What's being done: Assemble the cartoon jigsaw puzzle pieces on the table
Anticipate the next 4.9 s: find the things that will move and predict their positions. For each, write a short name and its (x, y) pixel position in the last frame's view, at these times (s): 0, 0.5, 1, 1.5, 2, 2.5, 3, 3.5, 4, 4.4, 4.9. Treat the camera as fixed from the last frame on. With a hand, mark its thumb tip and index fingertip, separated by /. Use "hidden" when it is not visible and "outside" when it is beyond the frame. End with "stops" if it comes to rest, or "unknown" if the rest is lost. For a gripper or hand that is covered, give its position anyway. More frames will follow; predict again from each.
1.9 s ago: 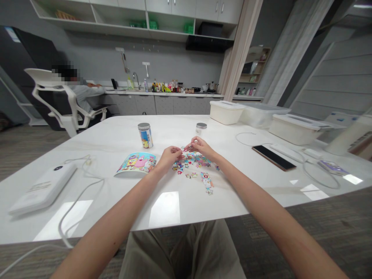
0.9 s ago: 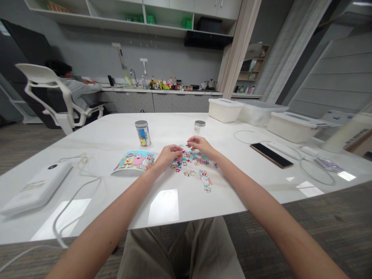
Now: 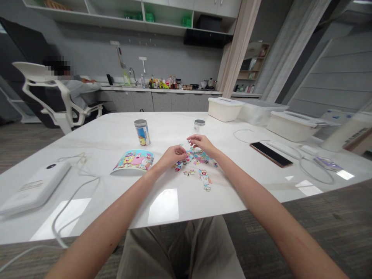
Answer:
left hand: (187, 157)/(186, 156) (175, 154)/(179, 154) (167, 154)/(170, 154) (184, 158)/(182, 158) (174, 154)/(175, 152) (178, 153)/(177, 155) (182, 151)/(182, 155) (183, 163)/(182, 163) (183, 163)/(182, 163) (184, 158)/(182, 160) (183, 153)/(181, 156)
right hand: (189, 143)/(188, 141) (188, 143)/(188, 142) (187, 144)/(189, 142) (187, 145)/(189, 142) (188, 148)/(187, 146) (190, 152)/(185, 149) (184, 151)/(185, 152) (187, 156)/(186, 157) (187, 157)/(187, 159) (186, 155)/(185, 158) (184, 155)/(185, 156)

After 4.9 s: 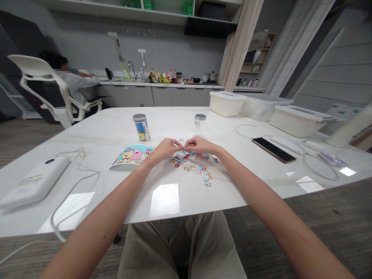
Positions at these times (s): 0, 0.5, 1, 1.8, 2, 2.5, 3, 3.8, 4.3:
colorful edge puzzle piece: hidden hidden hidden (189, 142) (189, 142) (187, 145) (185, 143) (210, 180) (213, 182)
left hand: (183, 149)/(181, 151) (182, 147)/(181, 151) (181, 153)/(179, 154) (182, 157)/(184, 154) (182, 153)/(183, 151) (187, 148)/(185, 152) (188, 149)/(186, 152) (203, 178)/(203, 175) (204, 181)/(208, 177)
right hand: (183, 150)/(185, 151) (184, 150)/(185, 152) (189, 145)/(186, 148) (190, 144)/(189, 138) (190, 146)/(189, 139) (189, 147)/(187, 141) (187, 143)/(185, 143) (213, 177)/(211, 179) (216, 184)/(210, 181)

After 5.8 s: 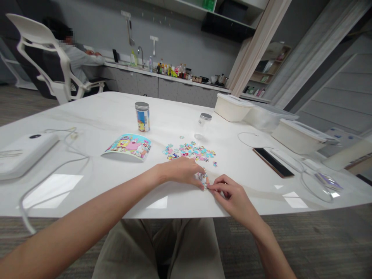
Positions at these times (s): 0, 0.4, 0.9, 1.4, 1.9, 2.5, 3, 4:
left hand: (203, 189)/(204, 175) (203, 189)/(203, 175) (180, 150)/(177, 151) (180, 151)/(178, 152) (180, 151)/(177, 152) (184, 146)/(185, 148) (190, 147)/(189, 151) (193, 154)/(190, 158)
right hand: (213, 190)/(207, 191) (215, 188)/(208, 184) (199, 149)/(194, 150) (198, 152)/(193, 151) (198, 153)/(193, 153) (195, 154)/(191, 156) (192, 153)/(192, 153) (207, 137)/(203, 144)

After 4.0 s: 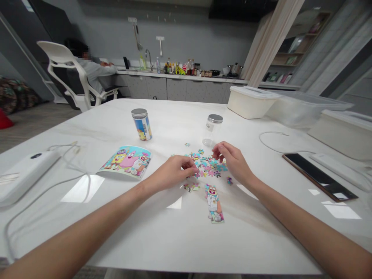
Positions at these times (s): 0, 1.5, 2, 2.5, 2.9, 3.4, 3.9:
pink and blue puzzle piece: (196, 173) (194, 197) stops
dark pink puzzle piece: hidden hidden hidden hidden hidden (193, 170) (189, 155)
left hand: (199, 171)/(196, 176) (184, 180)/(186, 180) (181, 180)/(179, 183) (172, 166)/(170, 168) (188, 170)/(186, 166) (191, 169)/(188, 171) (190, 155)/(190, 155)
right hand: (217, 146)/(213, 155) (204, 176)/(195, 178) (205, 177)/(200, 180) (215, 161)/(212, 163) (213, 162)/(211, 165) (202, 176)/(201, 178) (194, 197)/(194, 198)

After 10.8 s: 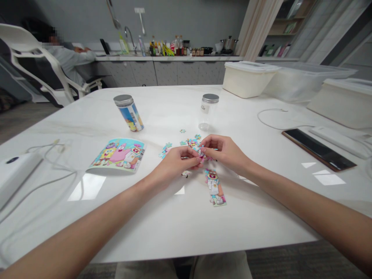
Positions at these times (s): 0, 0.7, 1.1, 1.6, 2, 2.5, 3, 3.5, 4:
pink and blue puzzle piece: (202, 153) (201, 152) (203, 153) (204, 153) (203, 170) (204, 179) stops
dark pink puzzle piece: (201, 160) (201, 159) (203, 160) (202, 160) (203, 179) (196, 192) (197, 193) (197, 193) hidden
left hand: (202, 161)/(200, 161) (202, 160)/(198, 159) (201, 159)/(201, 162) (200, 161)/(198, 162) (202, 179)/(201, 179) (194, 187)/(190, 188) (191, 190)/(196, 197) (192, 189)/(194, 197) (195, 190)/(191, 196)
right hand: (200, 150)/(202, 151) (200, 150)/(201, 150) (202, 150)/(201, 150) (201, 151)/(203, 150) (206, 169)/(201, 170) (206, 175)/(203, 179) (206, 176)/(202, 181) (207, 173)/(203, 178) (208, 173)/(203, 178)

